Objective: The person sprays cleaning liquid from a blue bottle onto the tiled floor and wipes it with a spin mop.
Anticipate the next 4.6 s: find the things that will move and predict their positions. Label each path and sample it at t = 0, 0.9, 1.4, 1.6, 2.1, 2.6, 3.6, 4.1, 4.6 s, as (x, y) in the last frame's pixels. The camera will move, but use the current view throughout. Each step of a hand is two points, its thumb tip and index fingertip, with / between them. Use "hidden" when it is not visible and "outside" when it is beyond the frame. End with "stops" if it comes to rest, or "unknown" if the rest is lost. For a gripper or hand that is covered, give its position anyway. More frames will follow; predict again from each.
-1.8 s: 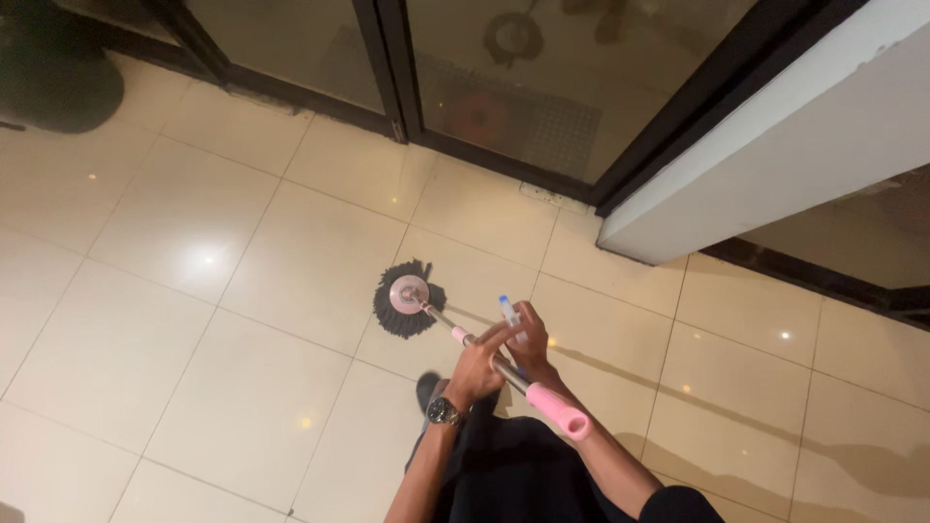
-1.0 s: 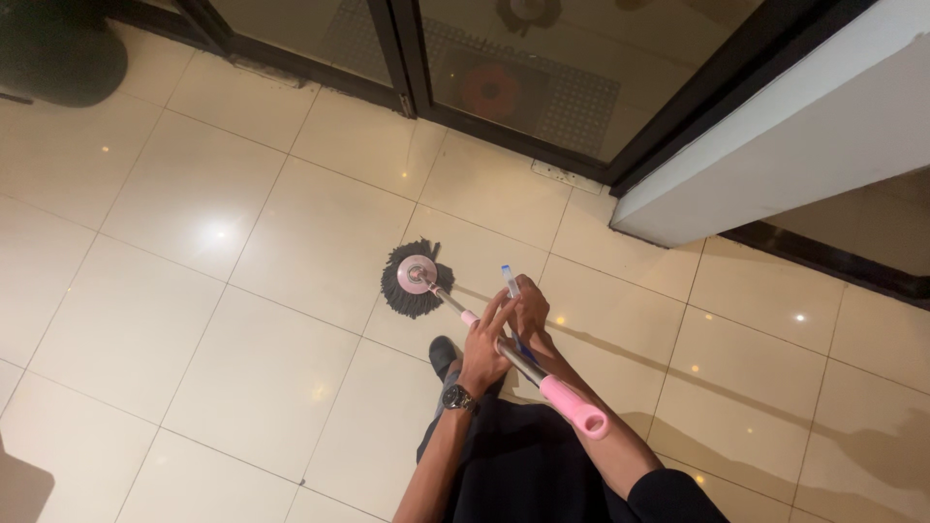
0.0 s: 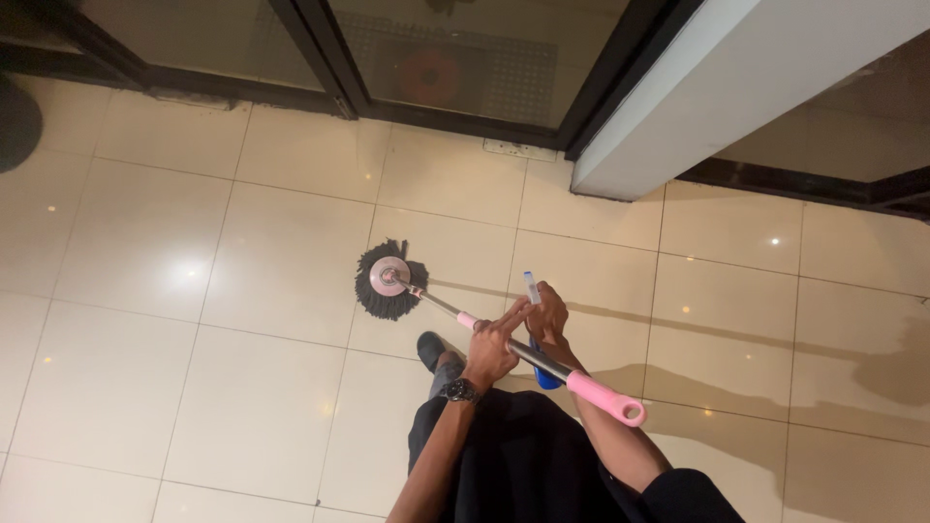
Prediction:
spin mop with pink handle: (466, 320) (423, 371) (411, 438) (405, 453) (409, 506) outside outside outside outside
blue spray bottle: (542, 340) (516, 381) (512, 432) (493, 450) (499, 448) (518, 465) (561, 449) (589, 426) (582, 474)
left hand: (509, 345)/(531, 304) (464, 397)/(461, 399) (453, 473)/(453, 469) (447, 486)/(441, 490) outside outside outside/(525, 522) (533, 521)/(533, 517) (548, 521)/(556, 479)
right hand: (527, 294)/(533, 296) (498, 332)/(504, 327) (495, 391)/(498, 384) (469, 408)/(469, 399) (473, 404)/(477, 400) (477, 434)/(483, 430) (519, 424)/(519, 416) (558, 385)/(562, 382) (556, 459)/(556, 449)

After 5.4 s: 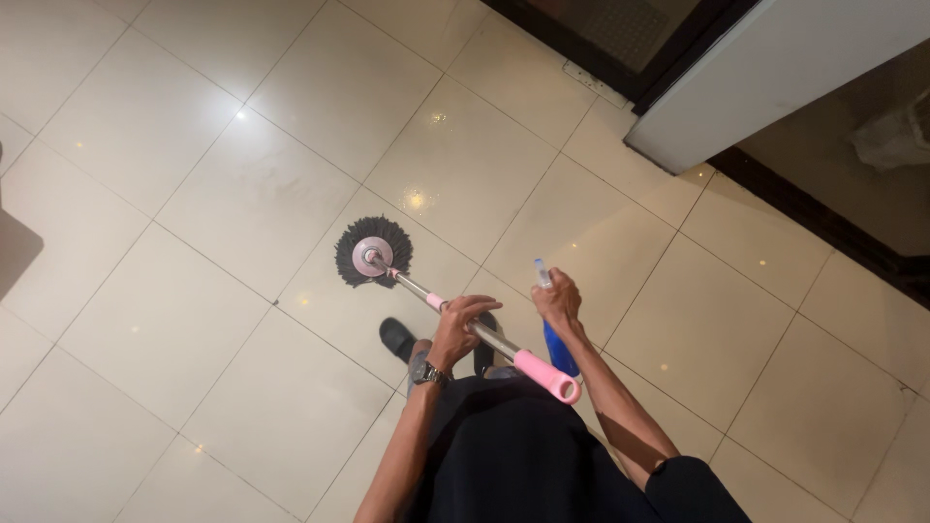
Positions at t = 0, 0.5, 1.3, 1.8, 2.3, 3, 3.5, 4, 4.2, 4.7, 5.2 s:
spin mop with pink handle: (436, 302) (380, 307) (315, 344) (331, 350) (331, 342) (293, 321) (233, 307) (238, 283) (259, 267) (315, 183) (338, 157)
blue spray bottle: (555, 333) (467, 297) (331, 296) (280, 320) (254, 375) (192, 373) (73, 365) (106, 339) (156, 322) (232, 218) (248, 186)
left hand: (475, 324)/(498, 305) (420, 326)/(432, 314) (338, 332)/(289, 322) (325, 362)/(323, 320) (333, 462)/(330, 394) (234, 455)/(265, 394) (98, 441)/(143, 356) (132, 414)/(164, 335) (178, 389)/(202, 321) (257, 275)/(275, 218) (275, 243)/(290, 180)
right hand: (540, 287)/(546, 284) (459, 283)/(466, 266) (336, 290)/(330, 300) (348, 292)/(350, 270) (342, 343)/(335, 343) (311, 333)/(310, 342) (274, 305)/(273, 316) (287, 291)/(283, 306) (300, 275)/(295, 290) (337, 207)/(330, 219) (359, 187)/(361, 194)

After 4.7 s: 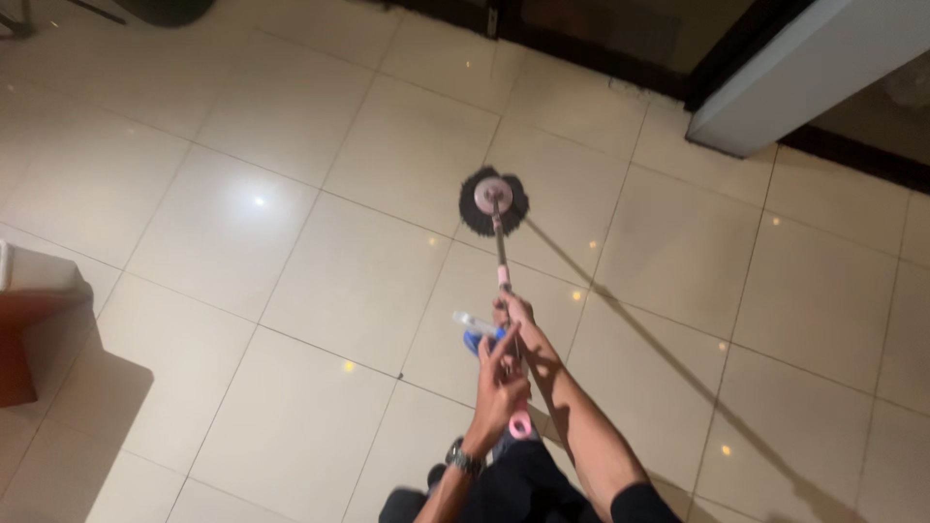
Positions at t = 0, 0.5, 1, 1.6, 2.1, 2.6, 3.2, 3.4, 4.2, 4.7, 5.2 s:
spin mop with pink handle: (503, 275) (518, 244) (494, 281) (461, 308) (501, 208) (542, 107) (539, 72) (534, 101) (502, 287) (502, 293) (522, 286)
blue spray bottle: (478, 336) (496, 304) (456, 360) (402, 385) (460, 266) (510, 140) (504, 104) (505, 137) (459, 359) (464, 346) (475, 344)
left hand: (522, 386)/(518, 326) (543, 354)/(531, 287) (503, 414)/(492, 338) (445, 447)/(457, 375) (494, 325)/(509, 254) (543, 201)/(565, 138) (539, 156)/(546, 91) (544, 188)/(550, 119) (508, 407)/(515, 334) (519, 403)/(526, 338) (536, 380)/(540, 327)
right hand: (498, 285)/(496, 298) (513, 261)/(512, 266) (493, 292)/(492, 298) (463, 318)/(459, 325) (493, 233)/(489, 239) (534, 150)/(529, 157) (533, 120)/(537, 124) (530, 142)/(536, 138) (501, 307)/(500, 293) (501, 322)/(497, 308) (504, 310)/(502, 309)

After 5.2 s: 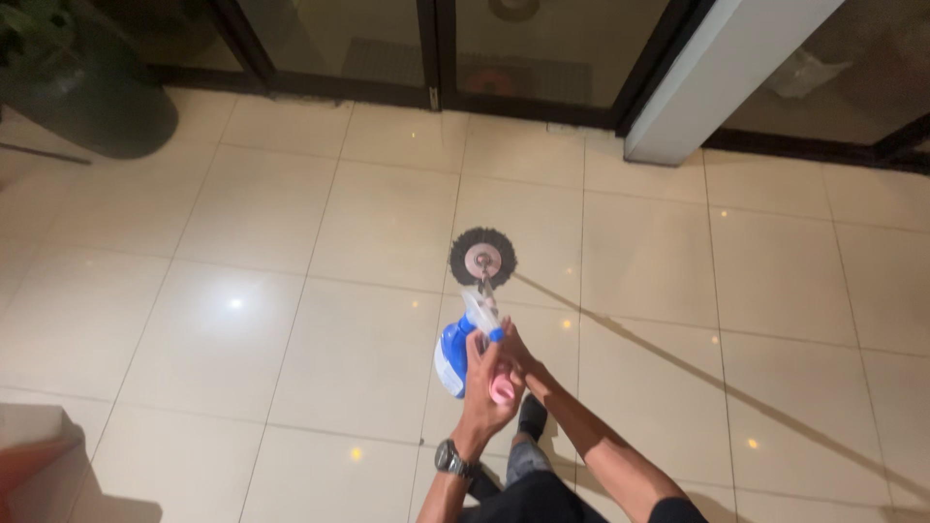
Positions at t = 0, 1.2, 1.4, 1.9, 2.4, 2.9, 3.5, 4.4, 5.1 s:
spin mop with pink handle: (490, 302) (510, 138) (514, 122) (522, 128) (525, 220) (531, 316) (540, 357) (532, 321) (555, 226)
blue spray bottle: (459, 349) (483, 164) (488, 150) (505, 149) (504, 243) (514, 363) (526, 413) (522, 371) (539, 254)
left hand: (516, 370)/(511, 322) (525, 197)/(539, 157) (527, 182)/(536, 142) (543, 190)/(554, 144) (542, 280)/(557, 231) (559, 400)/(564, 346) (574, 455)/(579, 397) (566, 421)/(587, 380) (591, 280)/(603, 262)
right hand: (479, 334)/(477, 335) (498, 205)/(497, 197) (501, 190)/(501, 179) (511, 194)/(514, 187) (509, 277)/(512, 273) (513, 365)/(514, 360) (521, 399)/(521, 394) (516, 360)/(514, 355) (546, 268)/(539, 255)

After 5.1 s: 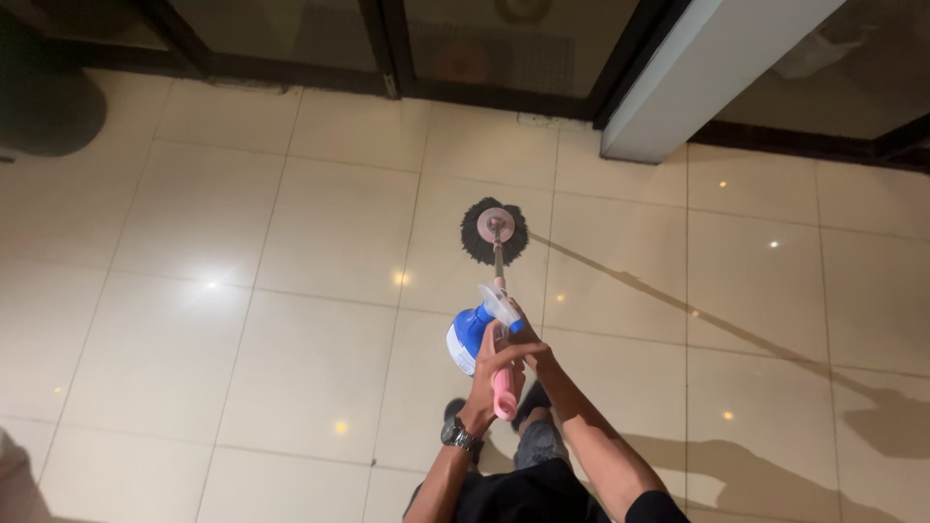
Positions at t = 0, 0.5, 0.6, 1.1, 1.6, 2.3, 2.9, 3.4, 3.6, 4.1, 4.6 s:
spin mop with pink handle: (500, 282) (530, 208) (525, 193) (502, 144) (511, 179) (540, 326) (537, 369) (537, 375) (539, 370) (545, 324) (564, 216)
blue spray bottle: (471, 333) (525, 239) (520, 223) (489, 165) (497, 217) (520, 386) (519, 438) (521, 444) (526, 438) (535, 377) (554, 260)
left hand: (528, 364)/(541, 346) (587, 271)/(592, 248) (572, 255)/(588, 230) (545, 191)/(536, 191) (549, 241)/(545, 240) (576, 418)/(573, 414) (580, 479)/(578, 470) (587, 486)/(579, 475) (586, 476)/(581, 471) (592, 415)/(590, 411) (606, 294)/(602, 289)
right hand: (496, 317)/(491, 300) (528, 247)/(520, 232) (526, 235)/(518, 222) (499, 186)/(494, 175) (504, 223)/(493, 215) (519, 345)/(516, 346) (522, 390)/(515, 377) (521, 393)/(514, 382) (522, 387)/(516, 377) (528, 332)/(524, 326) (554, 252)/(550, 250)

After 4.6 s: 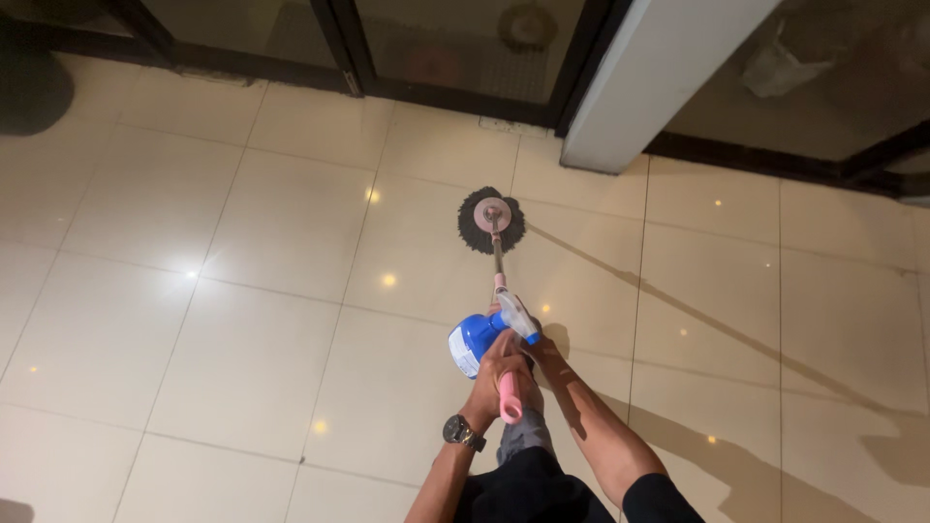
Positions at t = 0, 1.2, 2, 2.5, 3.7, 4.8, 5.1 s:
spin mop with pink handle: (500, 280) (496, 177) (478, 313) (503, 359) (479, 224) (583, 387) (575, 389)
blue spray bottle: (477, 338) (480, 215) (475, 381) (507, 406) (499, 254) (646, 439) (631, 444)
left hand: (530, 383)/(527, 376) (524, 234)/(523, 216) (543, 389)/(541, 385) (569, 430)/(579, 417) (562, 262)/(561, 260) (716, 414)/(711, 408) (696, 414)/(692, 409)
right hand: (494, 312)/(491, 308) (490, 206)/(493, 215) (497, 359)/(491, 362) (497, 377)/(492, 379) (495, 253)/(490, 259) (605, 393)/(589, 388) (592, 397)/(568, 388)

